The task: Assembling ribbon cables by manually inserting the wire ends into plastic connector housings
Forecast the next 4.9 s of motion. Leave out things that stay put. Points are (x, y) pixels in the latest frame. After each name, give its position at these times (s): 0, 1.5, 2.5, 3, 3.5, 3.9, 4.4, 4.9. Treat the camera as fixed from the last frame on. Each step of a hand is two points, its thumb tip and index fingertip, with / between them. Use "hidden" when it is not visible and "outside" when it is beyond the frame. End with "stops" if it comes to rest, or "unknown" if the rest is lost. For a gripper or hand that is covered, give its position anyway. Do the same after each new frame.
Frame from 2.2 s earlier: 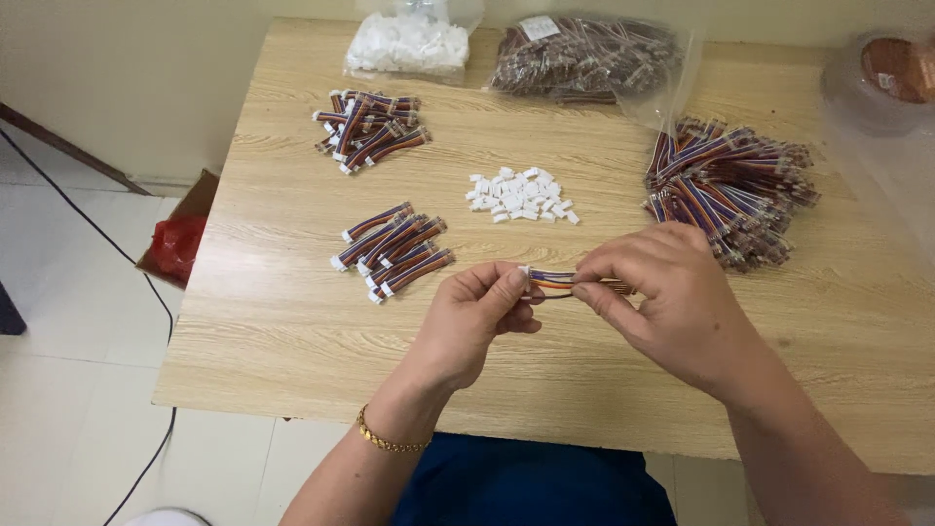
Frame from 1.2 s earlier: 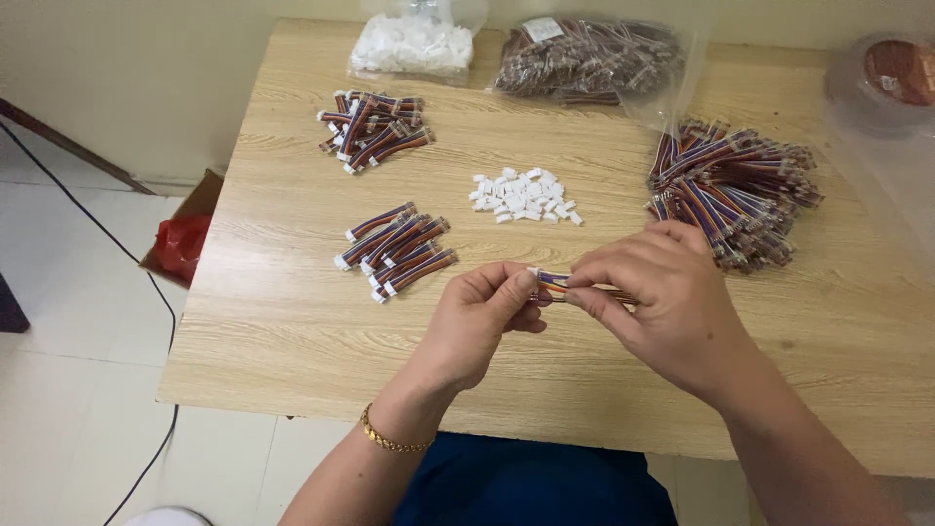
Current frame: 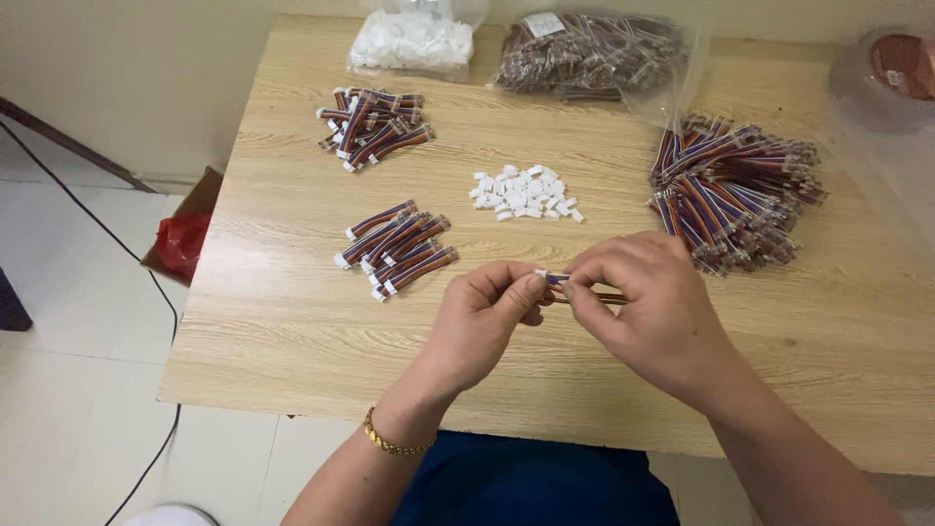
multicolored ribbon cable with white connector: (570, 288) (557, 285) (556, 295) (557, 263) (555, 252) (553, 252) (551, 264) (566, 274)
left hand: (541, 281)/(549, 285) (542, 282)/(548, 281) (542, 291)/(549, 278) (499, 246)/(510, 233) (548, 269)/(550, 263) (542, 264)/(540, 272) (522, 262)/(521, 270) (533, 275)/(533, 273)
right hand: (566, 284)/(573, 294) (558, 290)/(569, 295) (558, 293)/(566, 317) (586, 280)/(583, 292) (571, 267)/(566, 273) (572, 272)/(566, 279) (580, 265)/(582, 243) (557, 282)/(555, 283)

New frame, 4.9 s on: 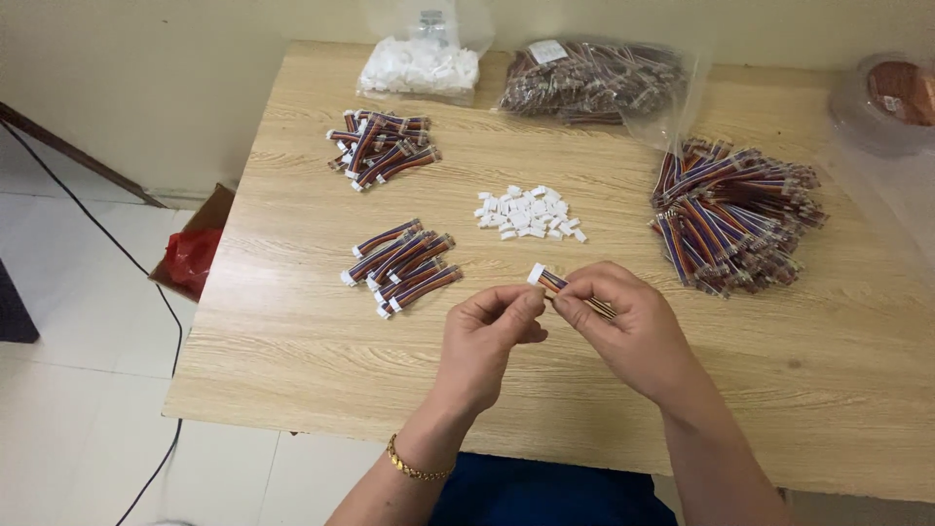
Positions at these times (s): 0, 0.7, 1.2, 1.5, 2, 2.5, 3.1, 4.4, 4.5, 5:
right hand: (561, 302)/(559, 303) (558, 313)/(555, 319) (555, 323)/(554, 329) (560, 311)/(562, 320) stops

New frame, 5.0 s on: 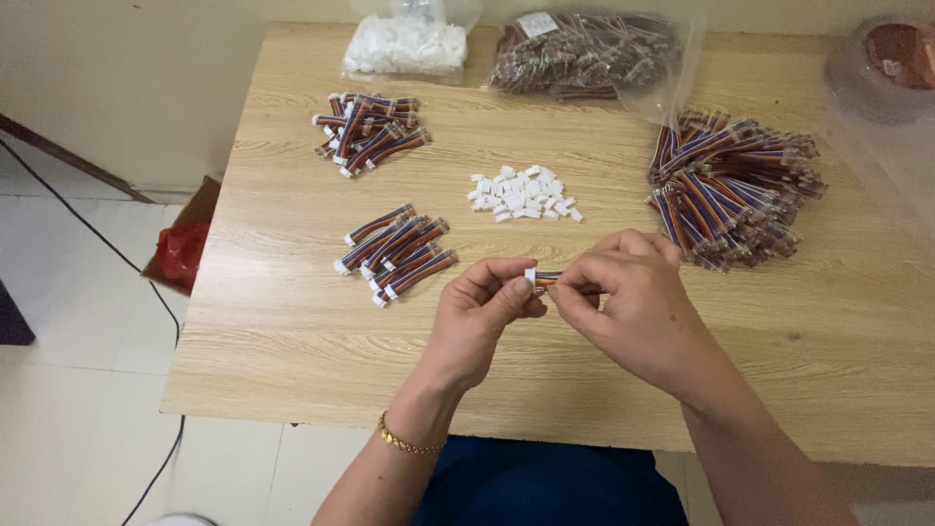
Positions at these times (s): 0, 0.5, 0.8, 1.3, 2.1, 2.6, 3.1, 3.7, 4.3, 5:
multicolored ribbon cable with white connector: (551, 278) (550, 279) (548, 281) (552, 280) (541, 277) (524, 277) (386, 234) (379, 244) stops
multicolored ribbon cable: hidden hidden hidden hidden hidden hidden (678, 224) (666, 222) (590, 302) (563, 311)
left hand: (527, 281)/(532, 267) (522, 279)/(532, 269) (525, 282)/(535, 270) (531, 285)/(535, 271) (524, 283)/(523, 265) (510, 284)/(508, 269) (360, 256)/(353, 248) (435, 290)/(433, 272) (580, 284)/(585, 278) (575, 308)/(580, 313)
right hand: (558, 289)/(565, 300) (559, 289)/(564, 300) (557, 291)/(567, 299) (561, 288)/(573, 306) (548, 286)/(552, 300) (532, 289)/(533, 291) (709, 244)/(720, 250) (672, 252)/(675, 264) (603, 307)/(598, 332) (577, 278)/(576, 270)

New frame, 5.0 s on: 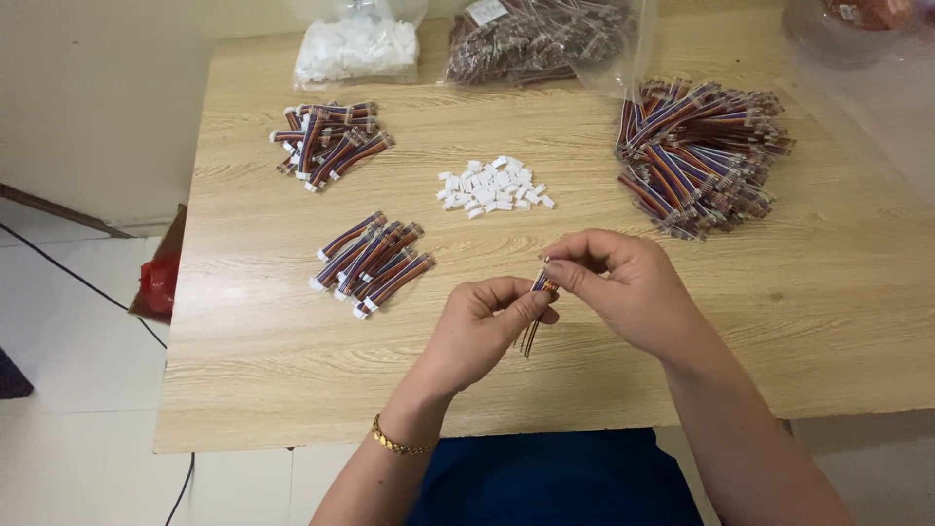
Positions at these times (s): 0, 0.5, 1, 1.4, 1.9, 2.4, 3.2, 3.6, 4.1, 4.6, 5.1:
multicolored ribbon cable: (536, 304) (537, 290) (554, 279) (554, 276) (536, 297) (535, 297) (559, 251) (564, 261) (546, 285) (545, 298) (541, 302)
small white connector housing: hidden hidden hidden hidden hidden hidden (466, 208) (481, 232) (508, 276) (502, 278) (496, 281)
left hand: (548, 299)/(554, 303) (544, 291)/(551, 295) (526, 298)/(537, 304) (514, 294)/(520, 303) (528, 297)/(527, 301) (526, 298)/(524, 301) (477, 218)/(477, 216) (482, 238)/(479, 229) (504, 281)/(507, 262) (496, 296)/(509, 273) (485, 286)/(492, 260)
right hand: (547, 268)/(546, 260) (549, 270)/(544, 254) (586, 251)/(578, 238) (590, 253)/(589, 233) (535, 293)/(547, 294) (539, 293)/(546, 303) (544, 251)/(541, 257) (541, 261)/(543, 271) (531, 281)/(534, 293) (530, 290)/(533, 305) (531, 299)/(534, 311)

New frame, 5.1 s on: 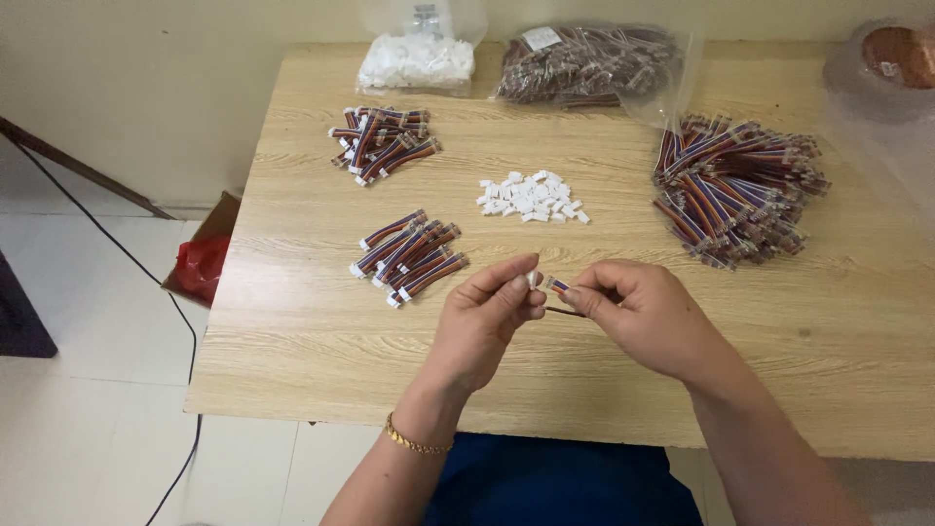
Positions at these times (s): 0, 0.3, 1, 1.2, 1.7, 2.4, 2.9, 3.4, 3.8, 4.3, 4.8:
multicolored ribbon cable: (580, 298) (579, 300) (574, 299) (574, 299) (575, 297) (570, 297) (573, 299) (567, 294) (563, 291) (565, 287) (575, 241)
small white connector housing: (533, 279) (541, 284) (536, 283) (538, 285) (537, 286) (539, 287) (545, 288) (538, 281) (536, 280) (545, 278) (538, 228)
left hand: (523, 282)/(532, 259) (531, 288)/(541, 262) (528, 286)/(538, 263) (528, 288)/(539, 266) (529, 292)/(537, 268) (537, 289)/(542, 267) (542, 291)/(546, 273) (536, 282)/(540, 269) (535, 283)/(539, 268) (544, 280)/(548, 270) (504, 239)/(517, 231)
right hand: (569, 296)/(570, 308) (572, 297)/(574, 309) (567, 298)/(571, 311) (567, 294)/(571, 308) (566, 294)/(575, 308) (565, 290)/(572, 306) (567, 288)/(578, 303) (562, 282)/(564, 297) (562, 281)/(565, 300) (561, 274)/(558, 285) (602, 252)/(600, 264)

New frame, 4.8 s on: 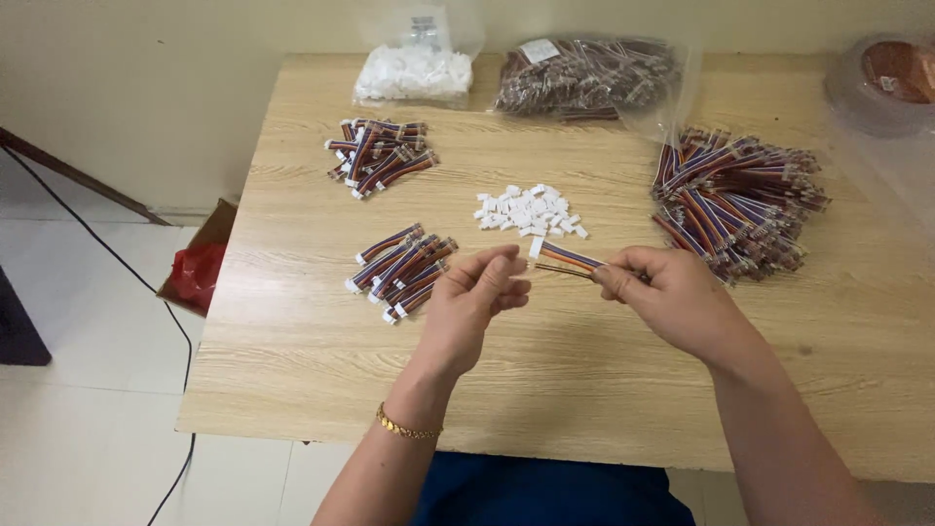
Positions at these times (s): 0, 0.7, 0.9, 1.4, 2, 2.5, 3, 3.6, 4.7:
multicolored ribbon cable: (574, 263) (559, 268) (559, 275) (567, 283) (553, 287) (552, 285) (551, 283) (551, 284) (568, 295)
small white connector housing: (536, 248) (523, 256) (533, 263) (538, 274) (525, 278) (529, 282) (529, 281) (531, 284) (543, 287)
left hand: (502, 260)/(515, 250) (519, 272)/(525, 275) (535, 279)/(539, 280) (511, 271)/(512, 257) (518, 273)/(528, 266) (521, 278)/(533, 269) (523, 276)/(532, 268) (523, 276)/(534, 272) (537, 287)/(545, 274)
right hand: (602, 274)/(600, 286) (583, 272)/(577, 253) (557, 281)/(552, 283) (561, 285)/(561, 296) (550, 311)/(553, 319) (559, 297)/(562, 306) (559, 294)/(563, 305) (561, 292)/(570, 305) (577, 313)/(584, 323)

